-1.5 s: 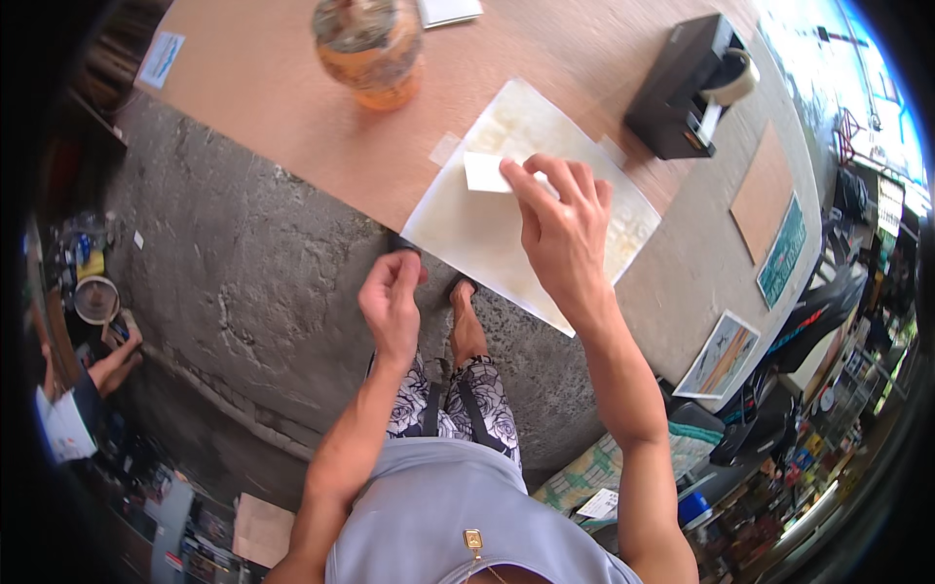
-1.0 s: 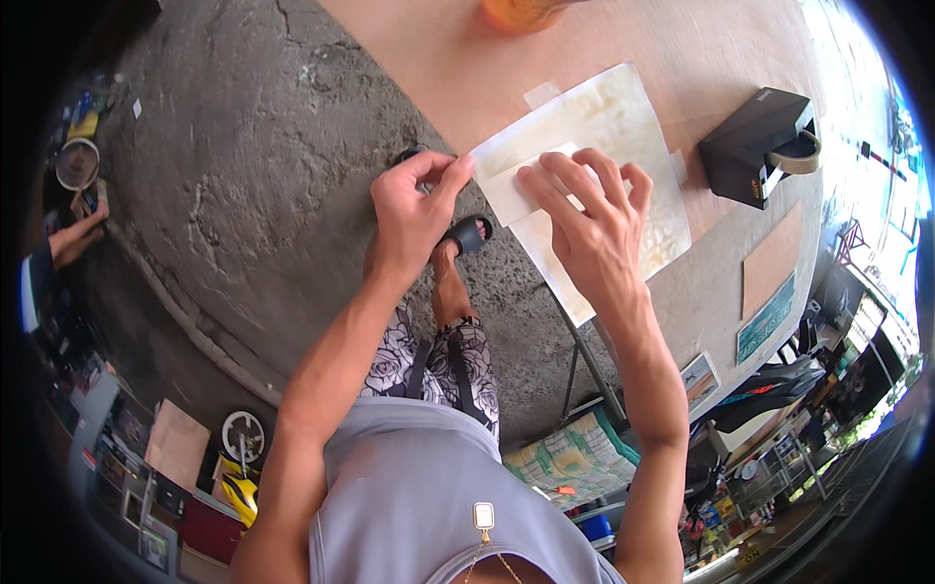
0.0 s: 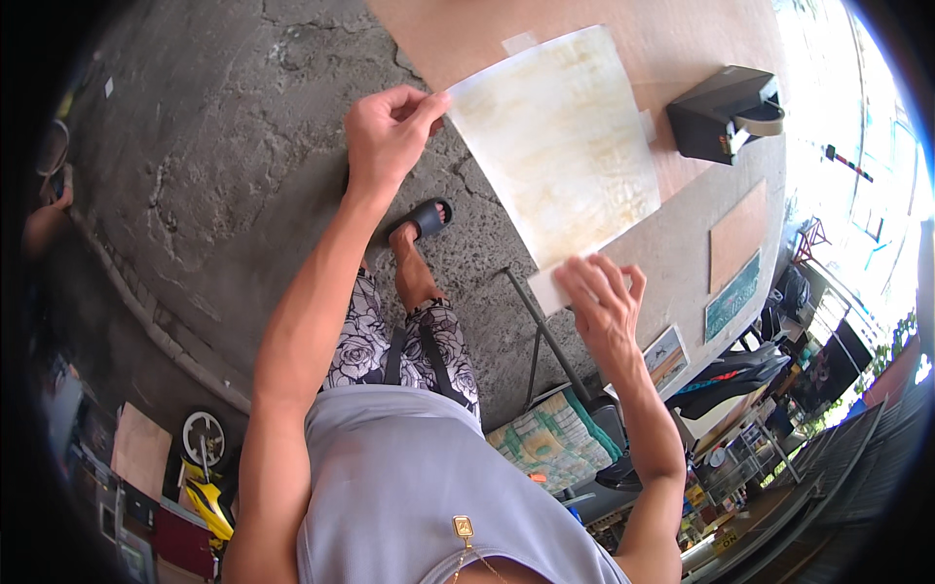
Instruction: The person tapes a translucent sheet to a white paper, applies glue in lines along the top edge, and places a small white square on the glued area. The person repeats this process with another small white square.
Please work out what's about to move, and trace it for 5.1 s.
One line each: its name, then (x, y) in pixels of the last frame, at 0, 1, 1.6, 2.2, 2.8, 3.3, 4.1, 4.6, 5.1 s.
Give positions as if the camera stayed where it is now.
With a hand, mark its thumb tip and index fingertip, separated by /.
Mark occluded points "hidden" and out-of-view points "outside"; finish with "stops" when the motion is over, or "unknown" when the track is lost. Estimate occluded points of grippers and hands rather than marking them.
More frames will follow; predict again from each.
small white card: (552, 288) (612, 409) (605, 432) (815, 452) hidden outside outside stops
yellow-stained white sheet: (561, 146) (561, 146) (561, 146) (561, 146) (561, 146) (561, 146) (561, 146) (560, 169) (564, 171)
left hand: (444, 94)/(437, 112) (409, 116)/(410, 99) (414, 125)/(411, 96) (710, 306)/(705, 230) unknown
right hand: (586, 290)/(561, 271) (609, 412)/(609, 393) (599, 428)/(603, 419) (737, 359)/(750, 324) (618, 239)/(610, 209) (457, 366)/(457, 351) (528, 315)/(524, 310) (532, 285)/(516, 282) (536, 290)/(524, 285)

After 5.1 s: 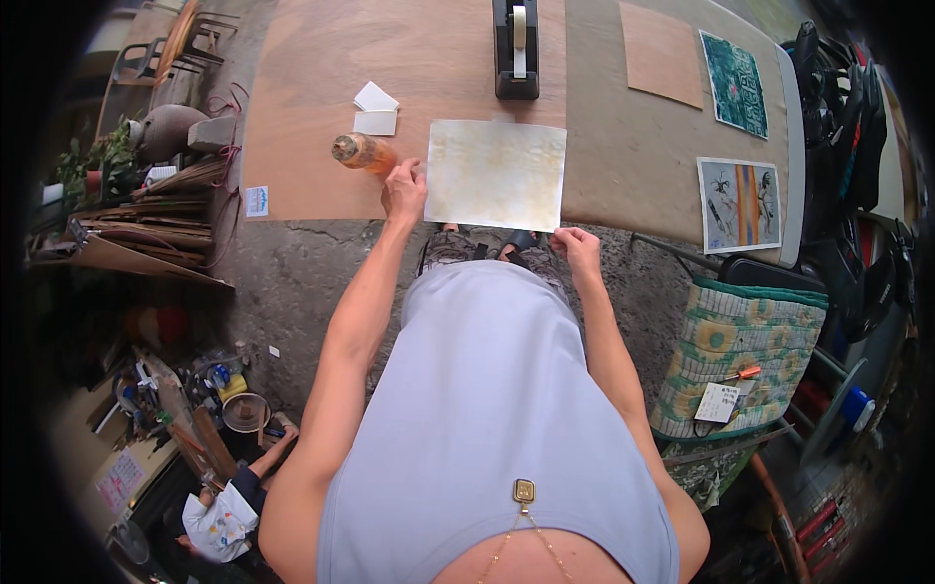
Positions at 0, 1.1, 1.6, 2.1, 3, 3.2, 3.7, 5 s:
yellow-stained white sheet: (495, 174) (496, 179) (506, 186) (507, 187) (574, 408) (622, 435) (782, 420) (787, 351)
piece of masking tape: hidden (404, 176) (413, 230) (408, 219) (555, 327) (653, 374) (833, 368) (750, 413)
left hand: (422, 176)/(417, 164) (397, 178)/(397, 177) (430, 229)/(405, 226) (428, 216)/(402, 211) (546, 309)/(539, 274) (635, 354)/(639, 325) (824, 364)/(826, 352) (727, 395)/(734, 381)
right hand: (557, 229)/(553, 232) (555, 234)/(552, 237) (565, 242)/(558, 244) (564, 243)/(556, 244) (583, 455)/(579, 446) (622, 479)/(618, 473) (769, 471)/(767, 468) (729, 403)/(734, 388)

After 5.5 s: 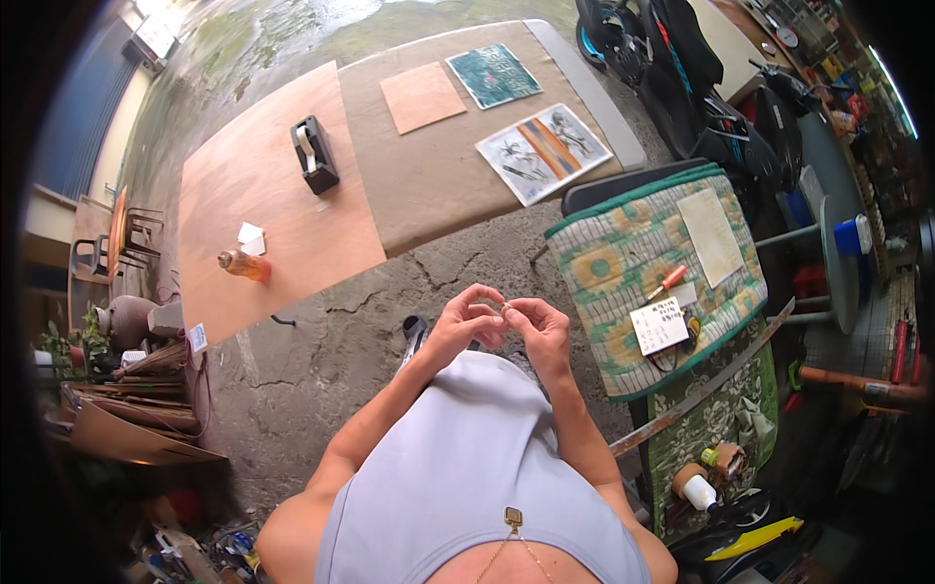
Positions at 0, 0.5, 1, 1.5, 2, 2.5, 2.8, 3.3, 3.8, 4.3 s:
green print with white back: (494, 76) (494, 76) (494, 76) (492, 87) (505, 72) (340, 156) (264, 250) (331, 258) (340, 249) (338, 251)
piece of masking tape: (501, 307) (469, 251) (553, 138) (549, 92) (562, 71) (467, 119) (367, 233) (450, 229) (402, 227) (406, 224)
left hand: (498, 320)/(499, 301) (396, 241)/(397, 236) (469, 138)/(463, 145) (482, 124)/(470, 132) (491, 53)/(486, 52) (331, 183)/(325, 155) (269, 230)/(264, 217) (367, 209)/(365, 208) (338, 236)/(326, 222) (338, 283)/(318, 265)
right hand: (509, 311)/(507, 304) (470, 254)/(472, 250) (554, 139)/(560, 137) (532, 102)/(547, 91) (547, 85)/(561, 73) (473, 168)/(467, 112) (363, 280)/(369, 225) (428, 251)/(451, 228) (394, 250)/(402, 221) (397, 246)/(403, 218)

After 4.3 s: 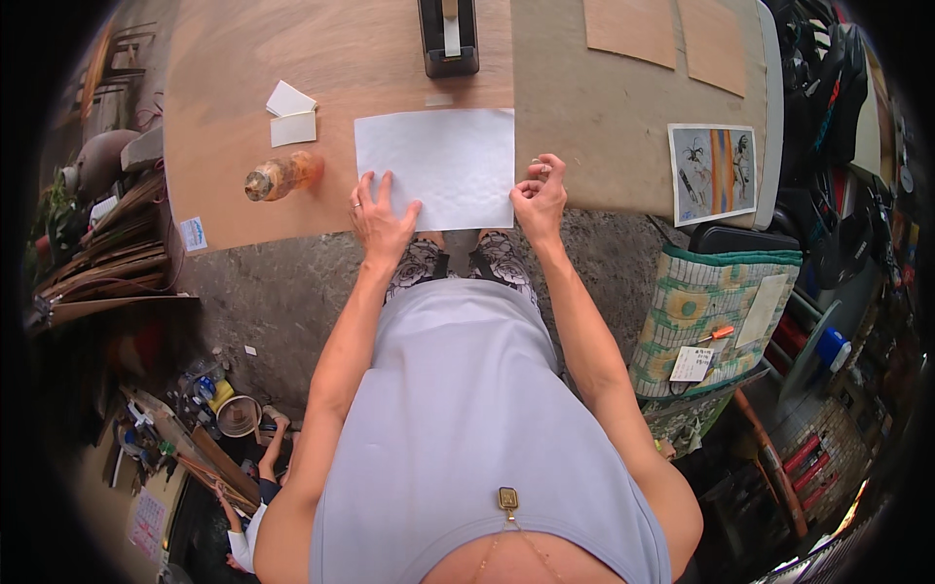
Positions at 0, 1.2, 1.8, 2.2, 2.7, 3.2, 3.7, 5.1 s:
green print with white back: (437, 169) (417, 164) (440, 172) (439, 168) stops
piece of masking tape: (541, 166) (513, 161) (547, 154) (554, 127) (535, 105) stops
left hand: (420, 205)/(395, 172) (460, 211)/(457, 185) (406, 240)/(391, 182) (405, 240)/(393, 187) (430, 137)/(443, 104) (436, 111)/(453, 95) (439, 109)/(449, 95) (352, 111)/(376, 115)
right hand: (517, 187)/(541, 157) (473, 189)/(515, 152) (519, 172)/(547, 143) (525, 147)/(554, 119) (512, 121)/(537, 99) stops

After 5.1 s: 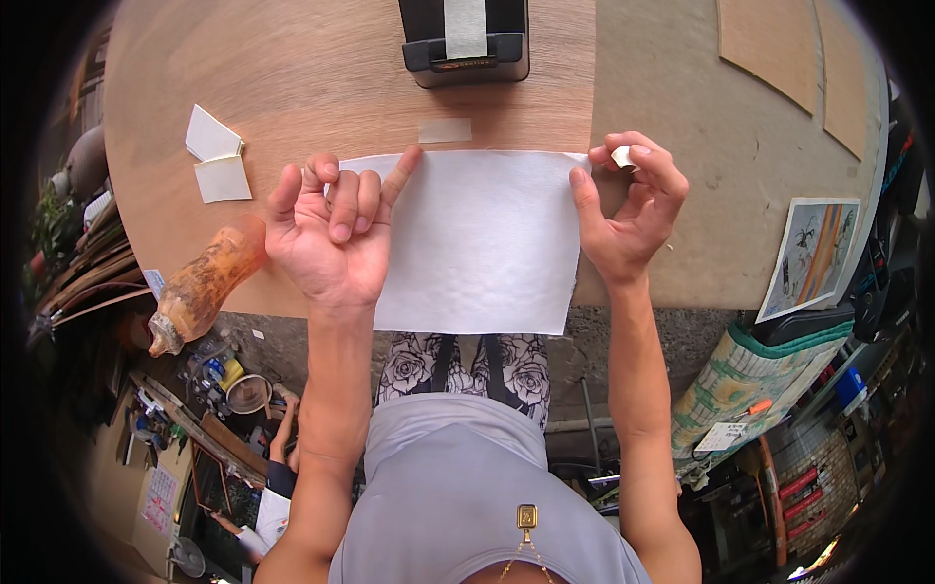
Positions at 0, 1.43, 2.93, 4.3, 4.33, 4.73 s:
green print with white back: (456, 241) (456, 241) (456, 241) (451, 221) (450, 219) (450, 213)
piece of masking tape: (622, 156) (625, 157) (644, 194) (581, 322) (580, 320) (572, 316)
piece of masking tape: (446, 130) (446, 130) (303, 271) (364, 353) (362, 354) (362, 346)
left hand: (283, 167)/(326, 174) (396, 163)/(386, 154) (295, 278)/(291, 271) (347, 350)/(349, 348) (346, 349)/(348, 348) (344, 342)/(345, 342)
right hand: (578, 171)/(632, 149) (578, 171)/(634, 149) (595, 203)/(654, 186) (551, 319)/(584, 324) stops

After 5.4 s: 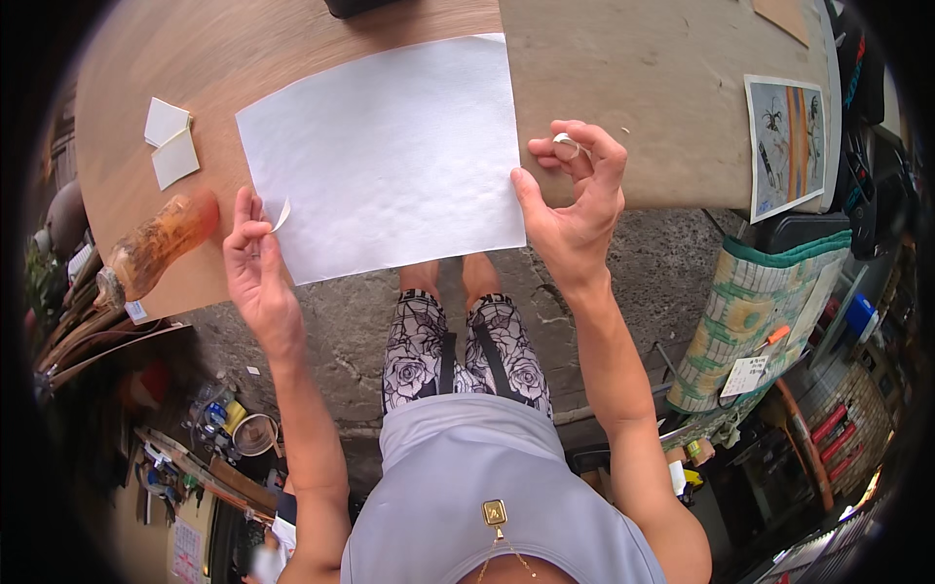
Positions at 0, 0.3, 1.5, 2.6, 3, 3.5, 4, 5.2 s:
piece of masking tape: (564, 142) (563, 146) (554, 242) (559, 246) (557, 246) (556, 248) (581, 143) (444, 25)
piece of masking tape: (282, 215) (301, 212) (287, 208) (247, 232) (276, 208) (337, 150) (401, 108) (376, 53)
left hand: (264, 237)/(265, 228) (283, 230)/(282, 221) (274, 227)/(270, 219) (244, 247)/(242, 241) (266, 223)/(263, 215) (319, 171)/(318, 164) (383, 127)/(373, 121) (356, 72)/(333, 54)
right hand: (523, 173)/(567, 128) (521, 174)/(565, 131) (519, 239)/(559, 235) (512, 247)/(558, 240) (513, 248)/(557, 240) (511, 248)/(555, 242) (500, 197)/(582, 125) (399, 58)/(439, 15)

